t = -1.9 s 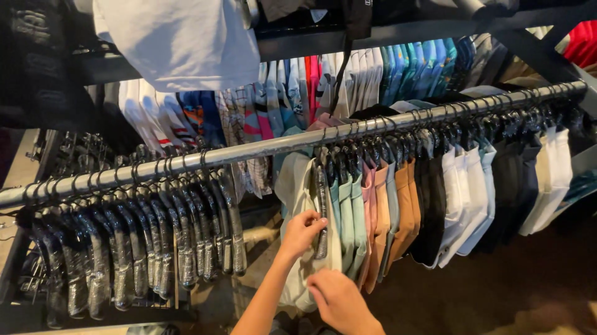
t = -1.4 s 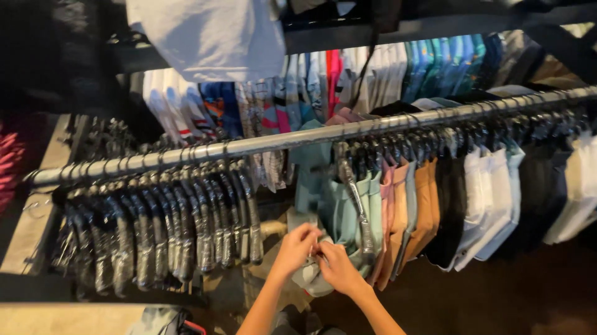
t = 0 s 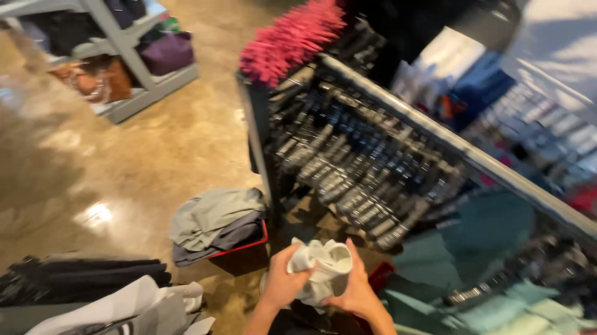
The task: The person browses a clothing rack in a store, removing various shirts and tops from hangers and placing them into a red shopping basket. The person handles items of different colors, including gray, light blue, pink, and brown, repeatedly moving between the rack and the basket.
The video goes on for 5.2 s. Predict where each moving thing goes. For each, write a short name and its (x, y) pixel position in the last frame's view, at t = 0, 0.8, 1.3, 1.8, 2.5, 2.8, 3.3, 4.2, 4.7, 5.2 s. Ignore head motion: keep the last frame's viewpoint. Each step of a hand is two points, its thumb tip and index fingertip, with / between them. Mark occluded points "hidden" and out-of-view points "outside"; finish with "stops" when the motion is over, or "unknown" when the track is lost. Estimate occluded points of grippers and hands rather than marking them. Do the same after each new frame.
cream shirt: (320, 268) (184, 225) (170, 200) (236, 216) stops
teal blue shirt: (466, 247) (466, 247) (466, 247) (466, 247) (466, 247) (466, 247) (469, 260) (484, 268) (484, 298) (488, 294)
black plastic-wrapped hanger: (490, 284) (490, 284) (490, 284) (490, 284) (490, 284) (478, 271) (407, 215) (402, 217) stops
black plastic-wrapped hanger: hidden hidden hidden hidden hidden hidden hidden (562, 284) (562, 284) (531, 294)
left hand: (316, 264)/(309, 251) (183, 240)/(181, 232) (116, 223)/(102, 217) (187, 256)/(188, 251) (405, 291)/(403, 285) (468, 310)/(453, 295) (394, 243)/(392, 255) (444, 280)/(449, 269) (489, 294)/(494, 296) (524, 308)/(502, 302)
right hand: (329, 289)/(337, 242) (115, 208)/(109, 192) (174, 173)/(174, 160) (313, 292)/(317, 297) (356, 327)/(351, 319) outside/(368, 332) (469, 261)/(476, 258) (466, 283)/(468, 280) (535, 331)/(541, 327) outside

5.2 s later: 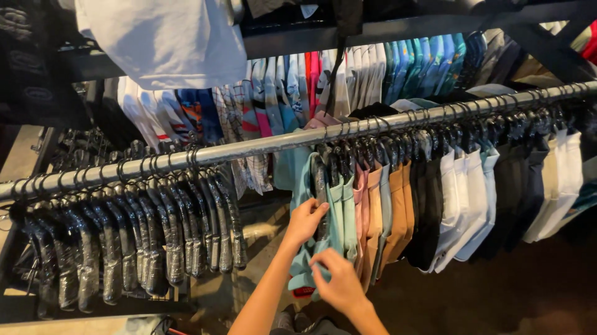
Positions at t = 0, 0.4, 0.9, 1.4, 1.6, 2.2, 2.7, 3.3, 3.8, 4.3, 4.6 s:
teal blue shirt: (306, 219) (307, 220) (299, 273) (303, 291) (295, 291) outside outside outside outside stops
black plastic-wrapped hanger: (321, 194) (308, 211) (313, 213) (316, 204) stops
left hand: (326, 205)/(319, 212) (312, 204)/(309, 214) (294, 214)/(303, 224) (289, 283)/(292, 263) (277, 284)/(281, 270) outside outside outside outside outside (267, 291)/(270, 289)
right hand: (315, 267)/(315, 262) (304, 286)/(302, 283) (308, 261)/(302, 252) (299, 274)/(293, 268) (312, 299)/(295, 260) outside/(251, 312) outside outside outside (250, 303)/(248, 297) (297, 268)/(293, 266)

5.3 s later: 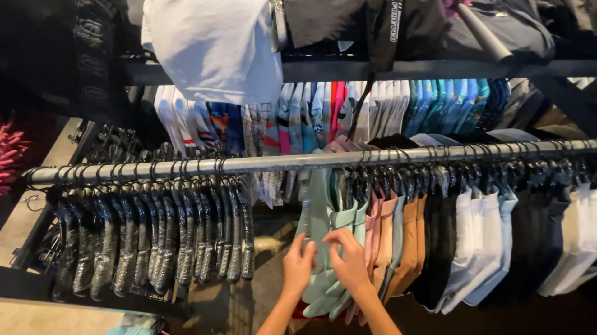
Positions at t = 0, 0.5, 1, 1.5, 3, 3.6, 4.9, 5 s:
mint green shirt: (326, 223) (317, 226) (321, 228) (328, 245) (309, 291) (275, 316) outside outside
black plastic-wrapped hanger: (306, 214) (255, 222) (241, 234) stops
left hand: (314, 244)/(307, 234) (270, 257)/(263, 253) (299, 273)/(300, 271) (339, 226)/(340, 228) (289, 284)/(305, 257) (248, 325)/(241, 311) outside outside
right hand: (333, 243)/(329, 239) (315, 216)/(320, 203) (316, 229)/(318, 230) (354, 253)/(351, 253) (313, 288)/(317, 283) (299, 300)/(303, 301) outside outside

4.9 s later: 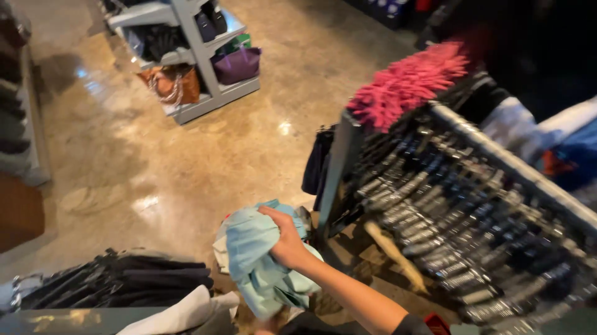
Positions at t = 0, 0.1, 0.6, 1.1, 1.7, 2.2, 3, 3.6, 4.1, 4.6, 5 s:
mint green shirt: (261, 262) (247, 256) (247, 205) (365, 251) stops
black plastic-wrapped hanger: outside outside outside outside outside outside (480, 282) stops
left hand: (203, 263)/(199, 255) (200, 260)/(194, 253) (212, 221)/(189, 213) (285, 282)/(288, 278) outside outside outside outside outside outside outside
right hand: (254, 233)/(251, 218) (236, 229)/(234, 223) (299, 200)/(301, 183) (366, 324)/(370, 322) outside outside outside outside outside outside outside

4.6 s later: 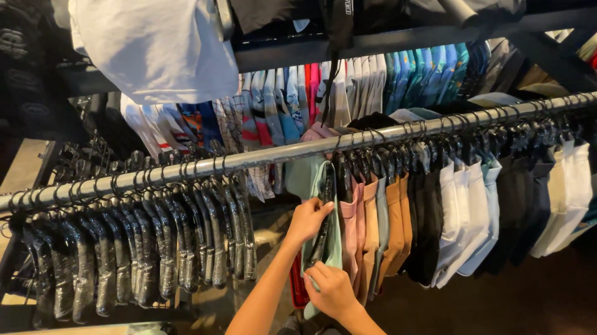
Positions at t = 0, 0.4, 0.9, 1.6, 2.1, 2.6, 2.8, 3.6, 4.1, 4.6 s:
mint green shirt: (317, 228) (306, 223) (310, 265) (325, 301) (296, 287) (250, 331) outside outside outside outside
left hand: (332, 205)/(322, 212) (332, 204)/(320, 213) (305, 216)/(306, 218) (304, 331)/(305, 303) (288, 297)/(286, 293) outside outside outside outside outside
right hand: (306, 276)/(310, 275) (332, 275)/(333, 273) (329, 271)/(333, 272) (357, 274)/(355, 271) (296, 298)/(296, 284) outside/(241, 303) outside outside outside outside

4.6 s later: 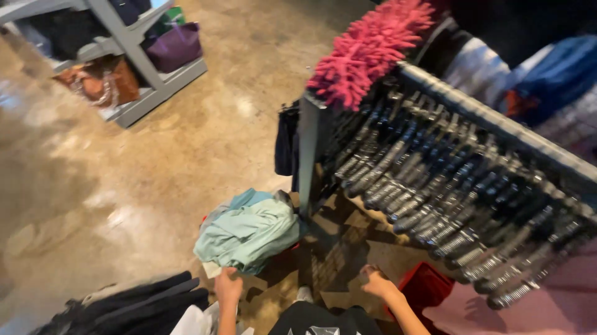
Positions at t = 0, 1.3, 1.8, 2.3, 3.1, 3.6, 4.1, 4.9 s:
empty red shopping basket: (422, 291) (422, 291) (431, 285) (387, 260) (358, 246) (399, 245) stops
left hand: (239, 277)/(233, 268) (395, 281)/(390, 278) (398, 282)/(392, 278) (336, 272)/(336, 262) (323, 283)/(317, 272) unknown

